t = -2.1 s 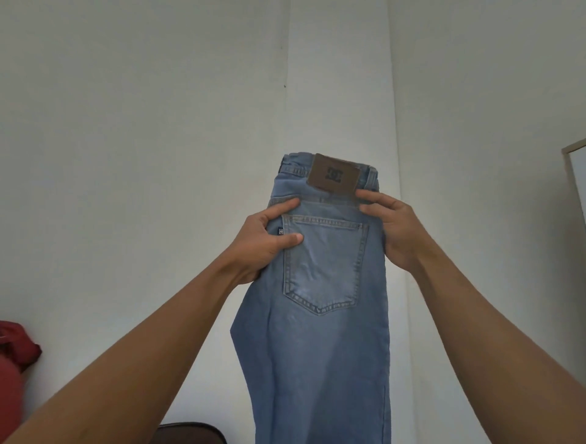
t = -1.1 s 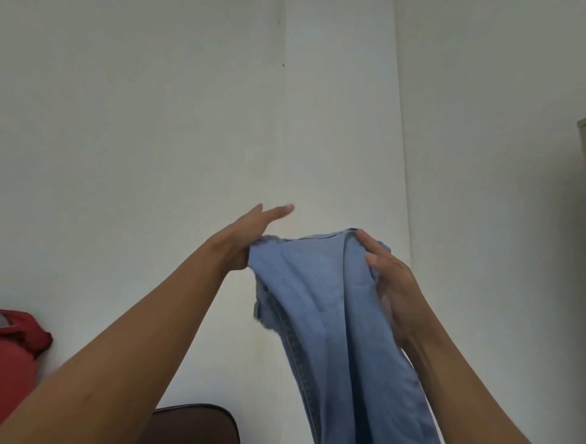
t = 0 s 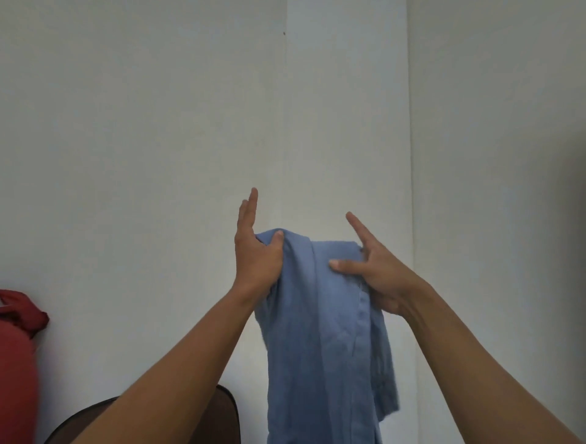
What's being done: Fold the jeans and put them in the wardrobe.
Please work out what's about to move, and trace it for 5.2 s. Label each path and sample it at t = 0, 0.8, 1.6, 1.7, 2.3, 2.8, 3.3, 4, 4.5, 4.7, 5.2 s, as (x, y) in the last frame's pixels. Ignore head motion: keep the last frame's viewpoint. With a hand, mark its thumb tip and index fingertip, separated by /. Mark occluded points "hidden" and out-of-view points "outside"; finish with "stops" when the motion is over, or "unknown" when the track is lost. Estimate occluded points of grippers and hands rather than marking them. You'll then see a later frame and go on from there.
light blue jeans: (322, 330) (318, 322) (348, 314) (357, 307) (334, 323) (327, 303) (339, 272) (327, 258) (328, 262) (329, 266) (326, 281)
left hand: (282, 230)/(255, 186) (285, 233)/(295, 204) (294, 236)/(293, 210) (303, 246)/(300, 215) (290, 217)/(291, 208) (290, 212)/(298, 203) (321, 196)/(308, 158) (346, 174)/(342, 111) (340, 178)/(337, 86) (336, 181)/(332, 86) (333, 198)/(328, 123)
right hand: (328, 264)/(339, 219) (348, 247)/(368, 206) (349, 229)/(355, 195) (351, 225)/(357, 191) (370, 226)/(370, 205) (356, 217)/(358, 185) (385, 161)/(387, 141) (357, 230)/(372, 203) (356, 250)/(366, 217) (368, 242)/(357, 226) (343, 247)/(358, 208)

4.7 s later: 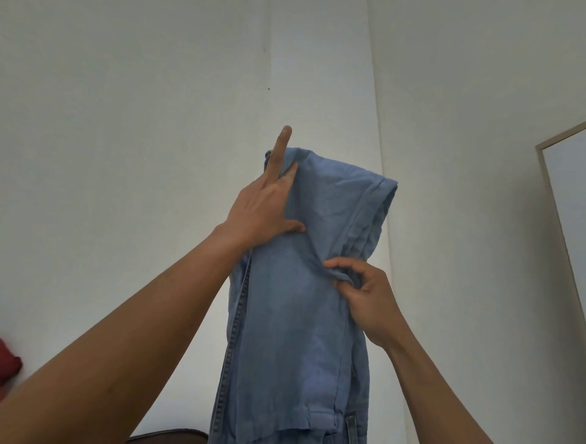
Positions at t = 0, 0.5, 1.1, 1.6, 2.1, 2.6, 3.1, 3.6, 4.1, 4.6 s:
light blue jeans: (300, 302) (299, 316) (306, 333) (312, 365) (308, 365) (299, 367) (308, 364) (419, 373) outside hidden
left hand: (306, 226)/(299, 150) (305, 240)/(298, 177) (271, 318)/(232, 272) (273, 328)/(269, 291) (278, 315)/(266, 283) (280, 338)/(254, 272) (283, 325)/(267, 297) (371, 333)/(355, 292) outside unknown
right hand: (335, 279)/(323, 265) (312, 285)/(325, 248) (317, 271)/(321, 262) (317, 282)/(338, 264) (323, 282)/(340, 251) (322, 314)/(351, 267) (344, 347)/(342, 296) (469, 358)/(448, 310) outside unknown

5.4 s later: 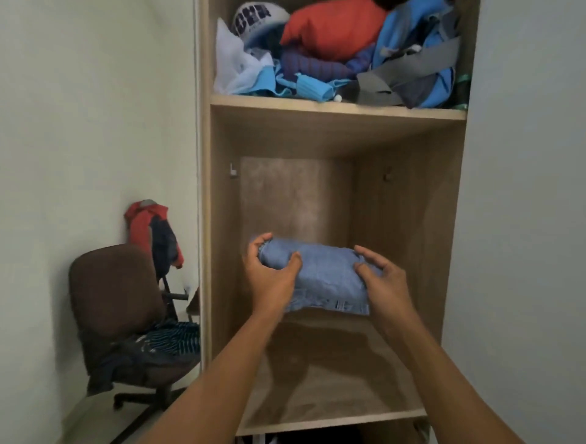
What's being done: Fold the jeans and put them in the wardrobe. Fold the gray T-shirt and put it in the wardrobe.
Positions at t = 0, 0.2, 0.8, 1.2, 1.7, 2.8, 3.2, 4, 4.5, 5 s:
light blue jeans: (320, 276) (314, 268) (297, 297) (296, 300) (293, 307) (296, 308) (297, 297) hidden hidden hidden
left hand: (297, 253)/(273, 233) (292, 251)/(271, 236) (287, 293)/(267, 300) (286, 297)/(282, 291) (287, 298)/(280, 283) (292, 296)/(278, 287) (291, 304)/(278, 298) unknown
right hand: (352, 262)/(351, 245) (337, 253)/(336, 241) (322, 304)/(320, 299) (297, 285)/(305, 283) (295, 292)/(302, 280) (292, 285)/(299, 281) (296, 288)/(303, 283) unknown

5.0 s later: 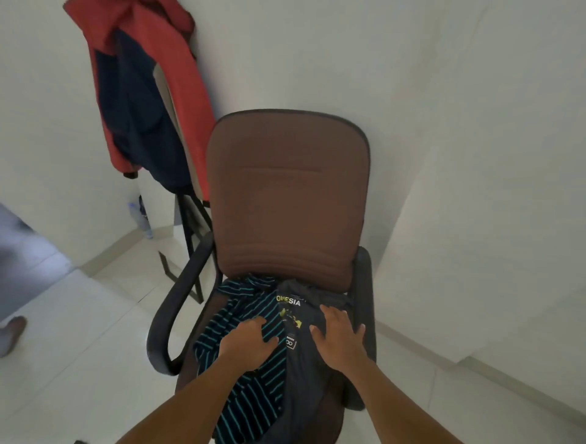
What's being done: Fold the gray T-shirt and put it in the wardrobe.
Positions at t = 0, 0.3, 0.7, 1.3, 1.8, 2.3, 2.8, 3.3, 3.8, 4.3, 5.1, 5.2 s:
gray Indonesia T-shirt: (305, 357) (305, 357) (310, 352) (311, 354) (311, 354) (311, 355) (304, 347) (294, 304) (259, 208) (15, 45) outside outside
left hand: (280, 335)/(264, 316) (273, 292)/(269, 284) (287, 288)/(289, 278) (286, 294)/(292, 280) (294, 292)/(313, 281) (291, 288)/(298, 287) (289, 293)/(291, 286) (273, 261)/(272, 250) (232, 103)/(222, 90) outside outside outside
right hand: (313, 321)/(323, 301) (298, 300)/(309, 290) (306, 303)/(312, 299) (308, 303)/(314, 297) (311, 314)/(314, 312) (314, 316)/(318, 314) (312, 303)/(313, 294) (313, 247)/(321, 224) (296, 49)/outside outside unknown

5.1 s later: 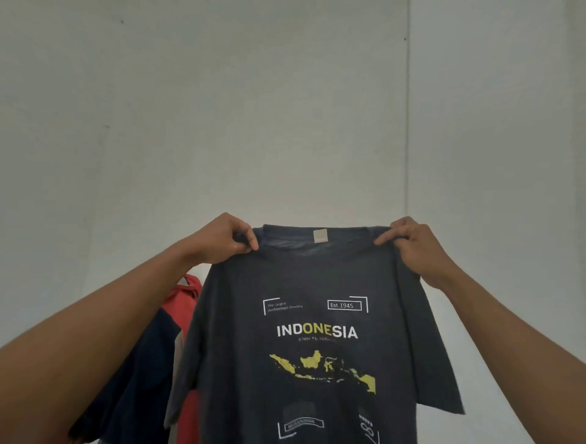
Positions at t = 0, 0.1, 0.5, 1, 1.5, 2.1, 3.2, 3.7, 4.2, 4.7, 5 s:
gray Indonesia T-shirt: (311, 343) (311, 342) (316, 341) (315, 355) (322, 333) (319, 305) (325, 321) (312, 331) (306, 388) (297, 441) outside
left hand: (247, 249)/(254, 252) (248, 245)/(256, 246) (261, 238)/(264, 236) (249, 255)/(268, 254) (271, 244)/(277, 234) (286, 213)/(276, 201) (289, 229)/(290, 197) (287, 234)/(289, 211) (286, 284)/(287, 257) (283, 365)/(283, 342) (275, 395)/(275, 373)
right hand: (398, 241)/(375, 243) (401, 243)/(377, 249) (383, 245)/(377, 246) (395, 263)/(375, 262) (375, 251)/(375, 254) (367, 223)/(389, 206) (364, 224)/(366, 210) (352, 232)/(349, 219) (330, 280)/(331, 265) (305, 352)/(302, 345) (296, 379)/(292, 376)

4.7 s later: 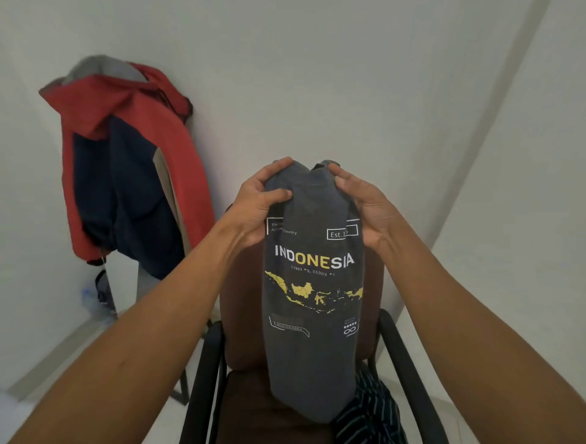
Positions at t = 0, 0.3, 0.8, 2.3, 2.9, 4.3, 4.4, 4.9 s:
gray Indonesia T-shirt: (313, 288) (301, 284) (273, 355) outside stops
left hand: (292, 198)/(292, 166) (285, 229)/(284, 203) (263, 328)/(264, 299) (254, 427)/(259, 400) outside/(263, 443) outside/(260, 421) outside/(259, 418) (269, 443)/(255, 420)
right hand: (330, 182)/(324, 170) (312, 215)/(306, 208) (290, 311)/(281, 310) (314, 418)/(307, 406) outside (305, 423)/(317, 420) (296, 415)/(310, 421) (308, 409)/(311, 414)

